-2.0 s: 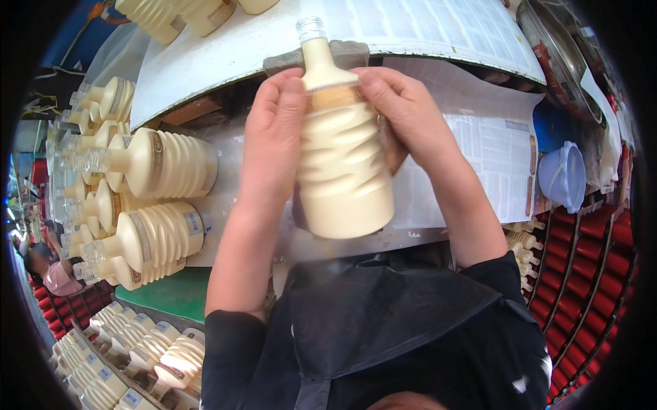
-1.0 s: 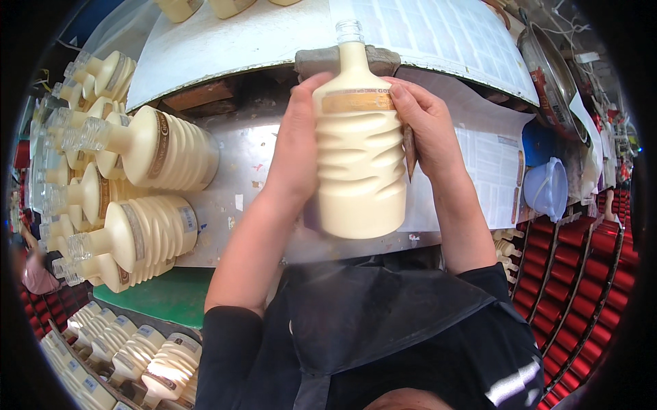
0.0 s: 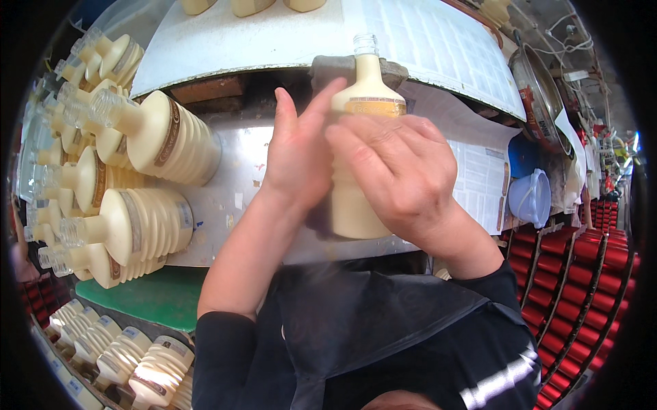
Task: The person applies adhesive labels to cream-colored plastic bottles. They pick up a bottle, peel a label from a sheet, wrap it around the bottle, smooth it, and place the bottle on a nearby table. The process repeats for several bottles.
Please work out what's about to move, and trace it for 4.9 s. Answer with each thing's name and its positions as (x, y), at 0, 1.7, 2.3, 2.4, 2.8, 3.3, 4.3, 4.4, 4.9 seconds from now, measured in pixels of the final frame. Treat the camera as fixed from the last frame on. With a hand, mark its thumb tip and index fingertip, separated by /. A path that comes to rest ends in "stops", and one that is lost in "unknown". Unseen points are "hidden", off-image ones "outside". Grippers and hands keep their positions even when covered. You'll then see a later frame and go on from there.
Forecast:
cream ribbed bottle with gold label: (368, 154) (368, 162) (363, 162) (363, 161) (362, 161) (347, 153) (325, 165) (325, 167) (334, 167)
flat brown scraper: hidden (371, 61) (398, 74) (409, 82) (361, 57) (398, 75) hidden hidden hidden
left hand: (276, 88)/(350, 83) (391, 142)/(348, 100) (371, 147)/(340, 102) (368, 147)/(338, 103) (371, 140)/(337, 99) (347, 158)/(304, 100) (316, 189)/(290, 124) (317, 191)/(290, 126) (328, 193)/(296, 128)
right hand: (357, 157)/(341, 134) (384, 74)/(393, 40) (402, 78)/(411, 49) (414, 83)/(424, 60) (375, 76)/(379, 46) (402, 85)/(417, 61) (519, 96)/(521, 98) (518, 97)/(520, 99) (524, 95)/(525, 97)

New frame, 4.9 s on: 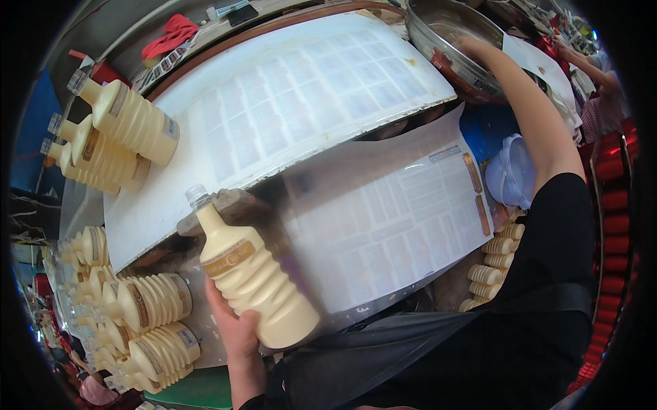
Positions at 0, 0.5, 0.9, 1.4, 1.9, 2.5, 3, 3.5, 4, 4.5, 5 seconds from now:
cream ribbed bottle with gold label: (256, 282) (258, 274) (259, 270) (255, 273) (259, 271) (260, 269) (254, 284) (257, 273) stops
flat brown scraper: hidden (487, 36) (409, 115) (405, 126) (400, 137) (389, 124) (378, 204) (363, 275) (350, 327) stops
small white label backing sheet: hidden outside (357, 110) (344, 120) (347, 123) (347, 142) (299, 314) stops
clear label strip with gold crest: hidden hidden hidden hidden hidden hidden (276, 326) (282, 301) stops
left hand: (253, 310)/(216, 263) (253, 300)/(218, 257) (255, 289)/(220, 251) (257, 288)/(214, 249) (255, 289)/(221, 251) (252, 289)/(214, 261) (227, 333)/(234, 290) (255, 312)/(234, 283) (253, 318)/(233, 286) (257, 317)/(232, 286) (262, 317)/(233, 285)
right hand: (456, 50)/(460, 51) outside (376, 84)/(376, 77) (368, 135)/(359, 127) (356, 107)/(365, 116) (321, 99)/(326, 102) (318, 327)/(302, 329) (342, 288)/(310, 297) (300, 297)/(297, 275) stops

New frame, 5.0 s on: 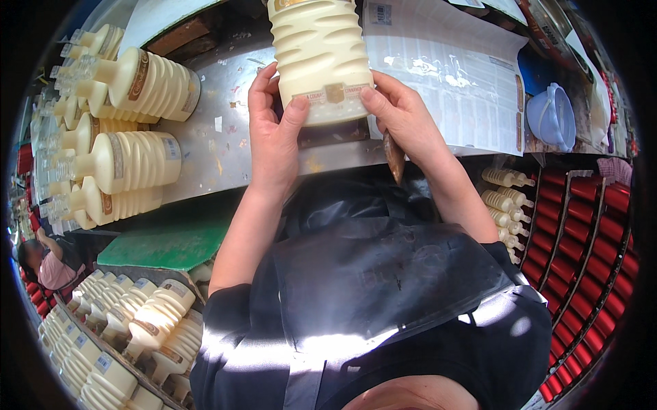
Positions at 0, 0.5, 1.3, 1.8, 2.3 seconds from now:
flat brown scraper: (394, 157) (394, 157) (415, 146) (415, 156) (405, 165)
clear label strip with gold crest: (334, 93) (335, 94) (358, 89) (336, 94) (315, 97)
left hand: (307, 95)/(276, 64) (308, 95)/(277, 65) (335, 123)/(288, 75) (324, 124)/(281, 80) (312, 123)/(273, 81)
right hand: (359, 90)/(350, 80) (358, 89)/(350, 78) (391, 91)/(371, 81) (392, 105)/(367, 85) (383, 103)/(360, 82)

